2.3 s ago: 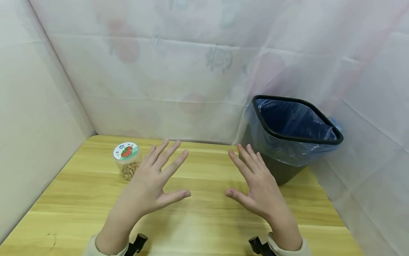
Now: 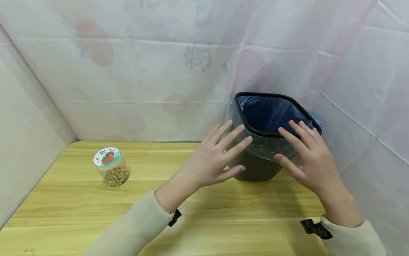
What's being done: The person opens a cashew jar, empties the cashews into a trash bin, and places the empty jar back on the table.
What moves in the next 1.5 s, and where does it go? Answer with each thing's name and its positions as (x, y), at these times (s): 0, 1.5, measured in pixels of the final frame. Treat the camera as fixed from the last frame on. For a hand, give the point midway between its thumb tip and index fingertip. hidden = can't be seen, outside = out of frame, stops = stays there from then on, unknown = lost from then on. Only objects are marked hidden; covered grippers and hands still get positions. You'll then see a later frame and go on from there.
left hand: (254, 154) (280, 142)
right hand: (286, 144) (298, 135)

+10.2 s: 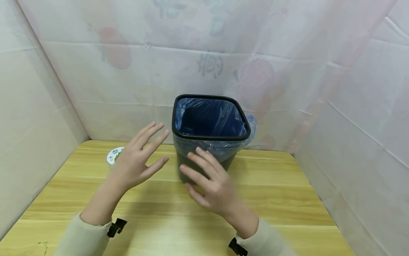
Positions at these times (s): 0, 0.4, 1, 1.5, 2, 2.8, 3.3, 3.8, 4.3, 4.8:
clear plastic cashew jar: (122, 170) (122, 170) (122, 170) (122, 170) (126, 169) (147, 176) (171, 185) (189, 189) (205, 188) (207, 186)
round jar lid with printed label: (116, 156) (116, 156) (116, 156) (116, 156) (121, 155) (140, 161) (163, 172) (184, 176) (201, 175) (202, 174)
left hand: (172, 146) (154, 154) (134, 153) (135, 155) (136, 157) (154, 164) (173, 176) (191, 182) (208, 182) (215, 184)
right hand: (189, 176) (168, 190) (144, 186) (134, 172) (132, 168) (150, 173) (167, 181) (182, 187) (197, 186) (203, 189)

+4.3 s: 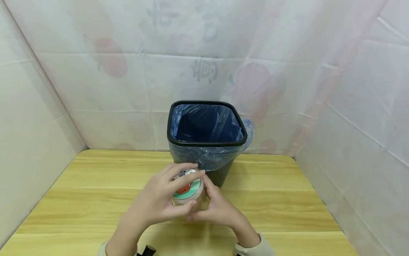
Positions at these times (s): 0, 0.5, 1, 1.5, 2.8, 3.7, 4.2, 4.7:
clear plastic cashew jar: (194, 198) (200, 199) (204, 201) (205, 200) stops
left hand: (205, 189) (211, 191) (212, 194) (213, 189) (209, 193) stops
right hand: (194, 194) (200, 196) (200, 201) (199, 196) (198, 195) (201, 196) stops

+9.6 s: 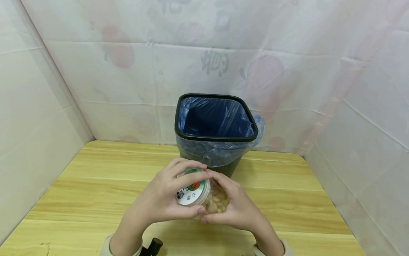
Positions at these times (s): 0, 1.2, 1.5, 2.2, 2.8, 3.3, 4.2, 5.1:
clear plastic cashew jar: (212, 197) (212, 195) (212, 195) (210, 193) (212, 195) (211, 192) (211, 193) (211, 187)
round jar lid with printed label: (192, 187) (192, 185) (192, 185) (190, 183) (193, 185) (191, 182) (190, 183) (177, 174)
left hand: (215, 195) (214, 190) (215, 191) (214, 186) (213, 192) (214, 187) (213, 185) (198, 170)
right hand: (207, 196) (208, 194) (208, 194) (208, 191) (208, 194) (209, 191) (208, 192) (212, 188)

